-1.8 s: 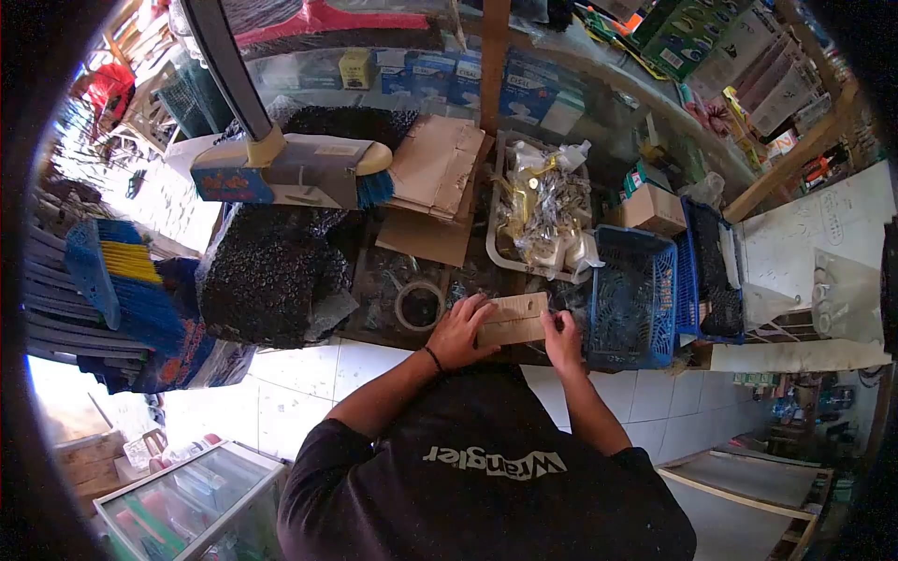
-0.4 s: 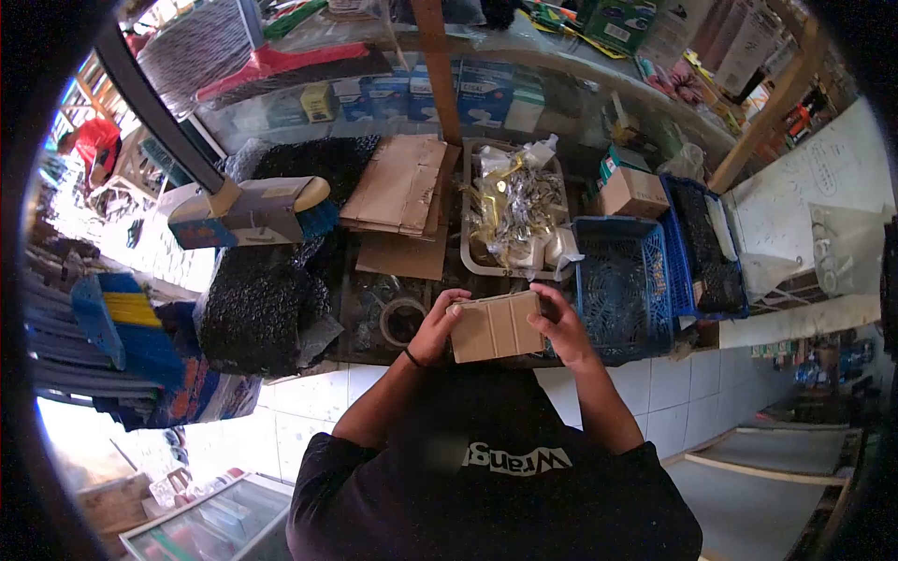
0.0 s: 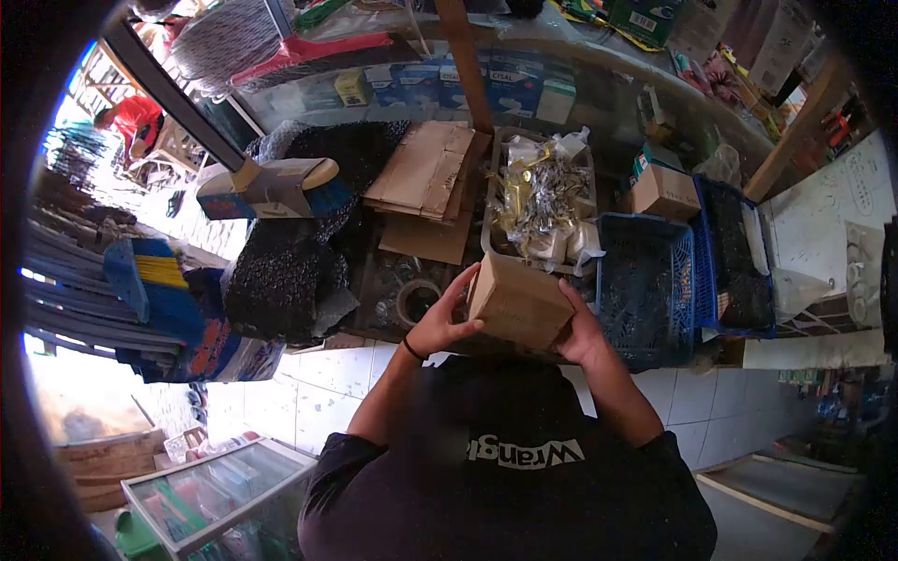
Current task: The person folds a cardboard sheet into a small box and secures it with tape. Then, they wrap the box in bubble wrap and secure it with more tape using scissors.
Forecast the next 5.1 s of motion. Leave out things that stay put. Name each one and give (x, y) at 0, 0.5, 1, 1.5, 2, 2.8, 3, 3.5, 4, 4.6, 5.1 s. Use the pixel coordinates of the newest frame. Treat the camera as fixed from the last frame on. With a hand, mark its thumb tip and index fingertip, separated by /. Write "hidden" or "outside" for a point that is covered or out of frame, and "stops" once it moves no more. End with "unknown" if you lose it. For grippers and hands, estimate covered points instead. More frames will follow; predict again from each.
small brown cardboard box: (519, 303) (513, 306) (503, 322) (500, 313) (496, 306) (520, 302) (512, 307) (518, 311) (495, 300) stops
roll of clear tape: (418, 302) (418, 302) (418, 302) (418, 302) (418, 302) (418, 302) (418, 302) (418, 302) (432, 310) (477, 338) (522, 358)
left hand: (483, 321)/(477, 267) (491, 317)/(477, 282) (476, 310)/(475, 306) (469, 299)/(477, 301) (464, 287)/(483, 296) (467, 326)/(477, 294) (462, 317)/(469, 295) (411, 320)/(411, 340) (427, 327)/(422, 339) (450, 326)/(441, 313) (498, 335)/(494, 338)
right hand: (565, 281)/(538, 287) (585, 287)/(552, 298) (567, 313)/(545, 315) (554, 339)/(539, 321) (554, 324)/(538, 322) (544, 338)/(561, 284) (537, 341)/(530, 321) (530, 352)/(523, 333) (472, 352)/(469, 331) (497, 365)/(495, 350) (548, 380)/(546, 367)

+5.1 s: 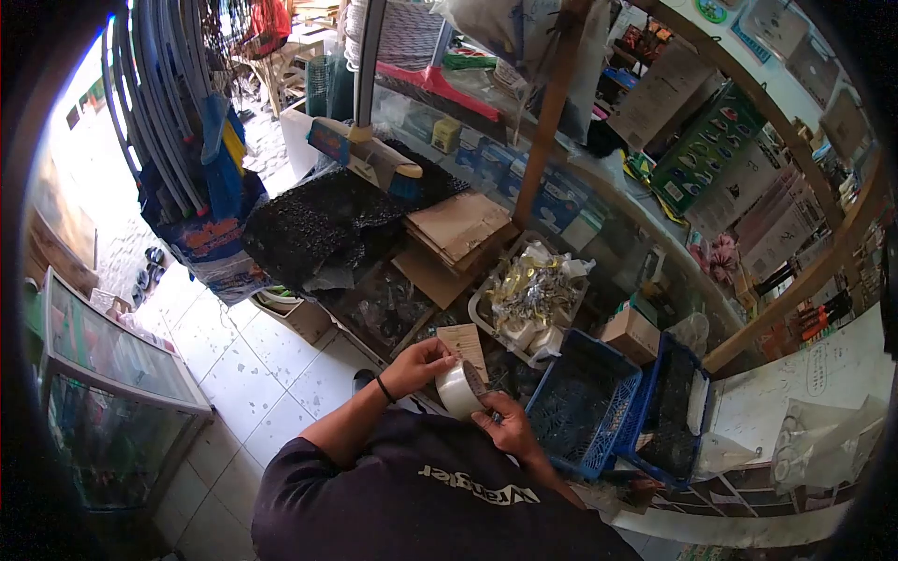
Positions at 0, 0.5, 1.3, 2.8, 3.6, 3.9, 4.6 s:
roll of clear tape: (462, 388) (485, 427) (350, 396) (334, 381) (471, 460) (472, 464) (480, 475)
black-handled scissors: (484, 398) (505, 443) (382, 422) (411, 396) (527, 451) (525, 448) (532, 459)
left hand: (454, 358)/(449, 360) (482, 403)/(477, 399) (338, 347)/(333, 349) (349, 350)/(353, 352) (495, 425)/(495, 421) (495, 429)/(494, 424) (504, 441)/(503, 438)
right hand: (474, 414)/(476, 405) (490, 452)/(490, 442) (360, 432)/(366, 417) (406, 422)/(415, 391) (548, 476)/(538, 439) (546, 473)/(533, 438) (553, 479)/(541, 451)

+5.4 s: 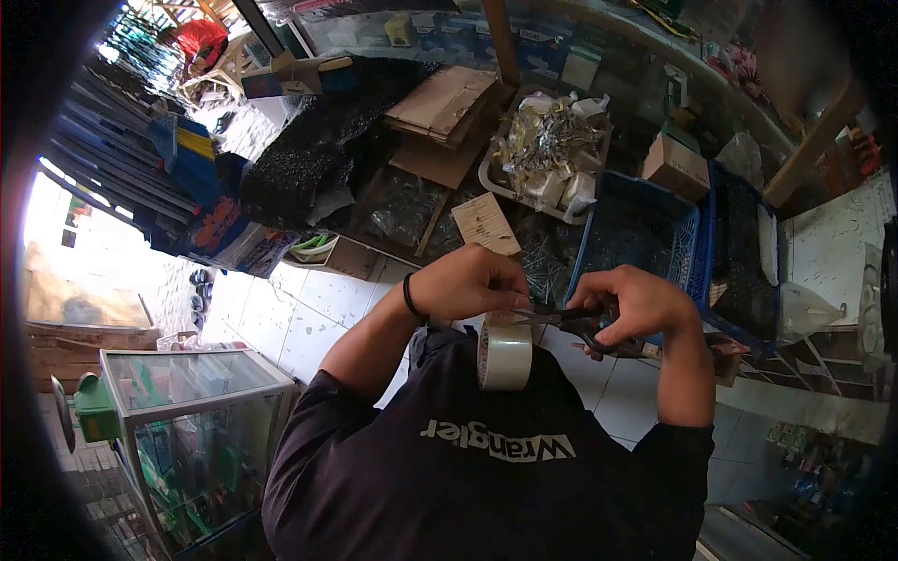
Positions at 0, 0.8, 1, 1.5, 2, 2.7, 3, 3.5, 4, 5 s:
roll of clear tape: (505, 353) (504, 343) (499, 340) (454, 315) (354, 264) (300, 252) (302, 249) (310, 255) (380, 223) (402, 212)
black-handled scissors: (564, 318) (549, 305) (543, 301) (489, 271) (419, 199) (376, 219) (383, 208) (324, 179) (324, 179) hidden
small strip of clear tape: hidden hidden hidden hidden hidden hidden hidden hidden (309, 184) (394, 242)
left hand: (523, 303)/(523, 300) (521, 294)/(520, 279) (519, 289)/(516, 277) (476, 253)/(481, 261) (353, 193)/(373, 215) (301, 196)/(319, 212) (305, 193)/(323, 212) (296, 193)/(313, 210) (303, 196)/(310, 187) (399, 251)/(403, 194)
right hand: (599, 344)/(577, 308) (581, 331)/(559, 295) (576, 323)/(553, 293) (538, 305)/(520, 279) (459, 232)/(456, 214) (404, 241)/(410, 229) (403, 235)/(410, 226) (333, 257)/(346, 252) (364, 245)/(372, 236) (408, 239)/(404, 247)

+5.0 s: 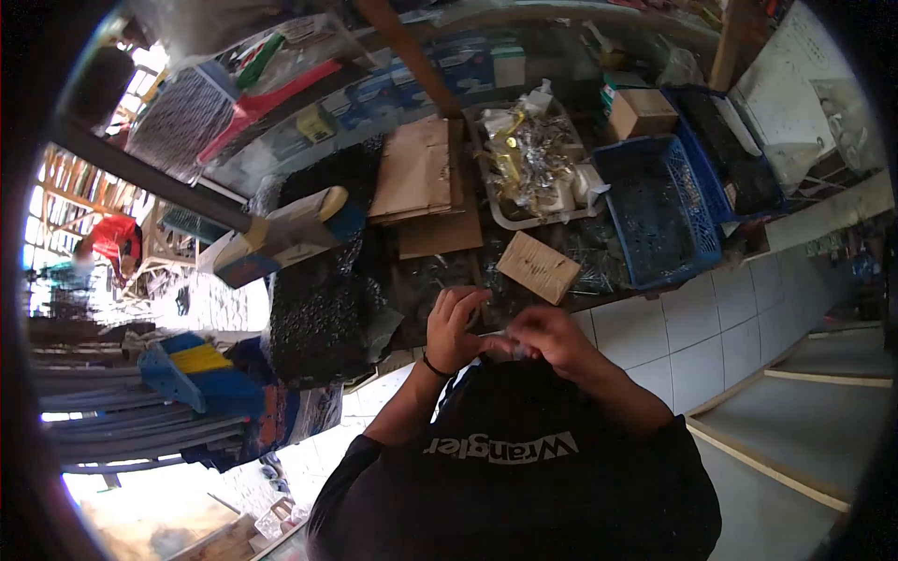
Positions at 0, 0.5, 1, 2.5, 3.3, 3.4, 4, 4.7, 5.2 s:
small brown cardboard box: (537, 268) (537, 268) (526, 268) (544, 270) (542, 272) (541, 272) (538, 272) (524, 277) (519, 275)
small strip of clear tape: (502, 338) (628, 274) (598, 254) (570, 249) (567, 248) (567, 248) (563, 245) hidden hidden
left hand: (510, 342)/(483, 292) (531, 295)/(520, 263) (547, 257)/(504, 277) (555, 274)/(547, 245) stops
right hand: (515, 327)/(511, 335) (636, 257)/(629, 260) (601, 252)/(598, 255) (575, 249)/(580, 252) (571, 250)/(578, 251) (571, 250)/(577, 251) (568, 250)/(578, 246) (569, 250)/(572, 256) (572, 257)/(575, 267)

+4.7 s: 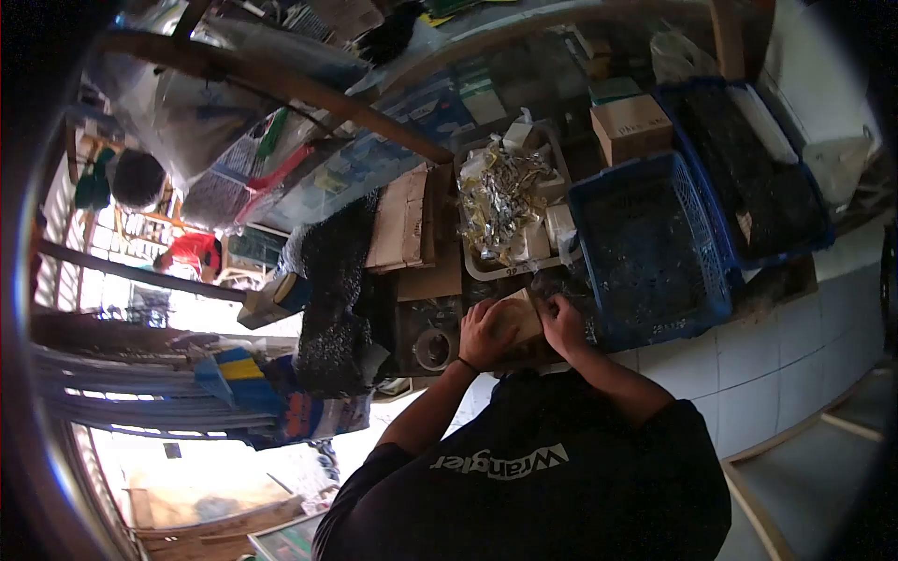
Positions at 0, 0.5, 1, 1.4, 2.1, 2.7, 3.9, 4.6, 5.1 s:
left hand: (515, 329)/(508, 301) (513, 328)/(509, 301) (487, 351)/(474, 333) (475, 395)/(451, 371) (491, 404)/(468, 364) (481, 400)/(459, 367) (519, 337)/(500, 290) (343, 324)/(319, 321) (361, 320)/(352, 326)
right hand: (537, 302)/(546, 307) (544, 308)/(553, 316) (557, 370)/(568, 366) (553, 396)/(562, 365) (551, 399)/(573, 351) (552, 413)/(569, 356) (601, 380)/(588, 365) (493, 345)/(493, 337) (451, 340)/(455, 333)

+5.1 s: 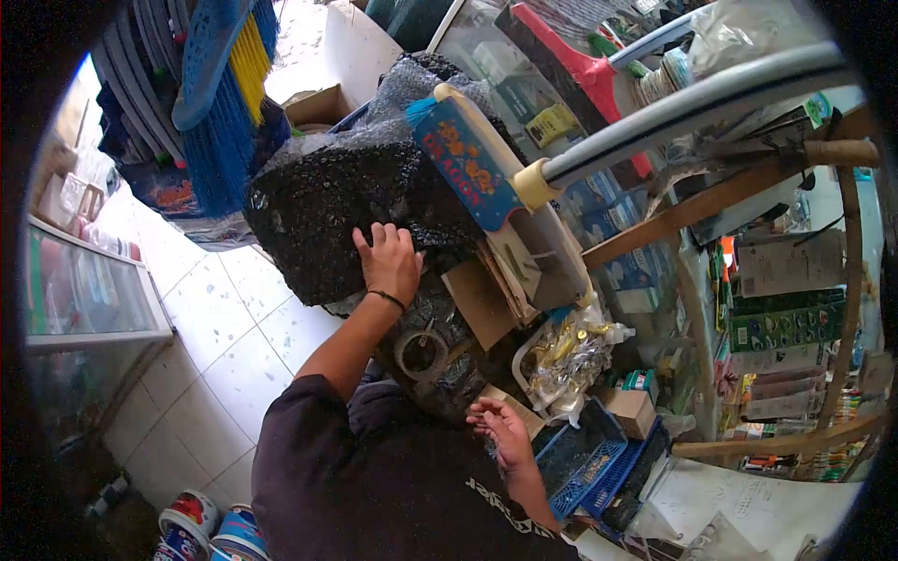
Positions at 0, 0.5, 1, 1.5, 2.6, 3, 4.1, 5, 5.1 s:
black bubble wrap sheet: (351, 217) (369, 247) (397, 284) (414, 285) (418, 291) (421, 297) (493, 446) (513, 535) (512, 529)
left hand: (417, 256)/(400, 241) (434, 297)/(429, 294) (449, 328)/(444, 308) (442, 305)/(437, 276) (435, 309)/(433, 305) (431, 318)/(427, 318) (460, 472)/(465, 469) (521, 534)/(526, 534) (543, 513)/(543, 511)
right hand: (488, 413)/(482, 400) (466, 327)/(463, 327) (477, 307)/(467, 314) (474, 308)/(463, 311) (469, 324)/(458, 326) (466, 334)/(456, 340) (488, 513)/(493, 490) outside/(514, 554) outside/(515, 553)

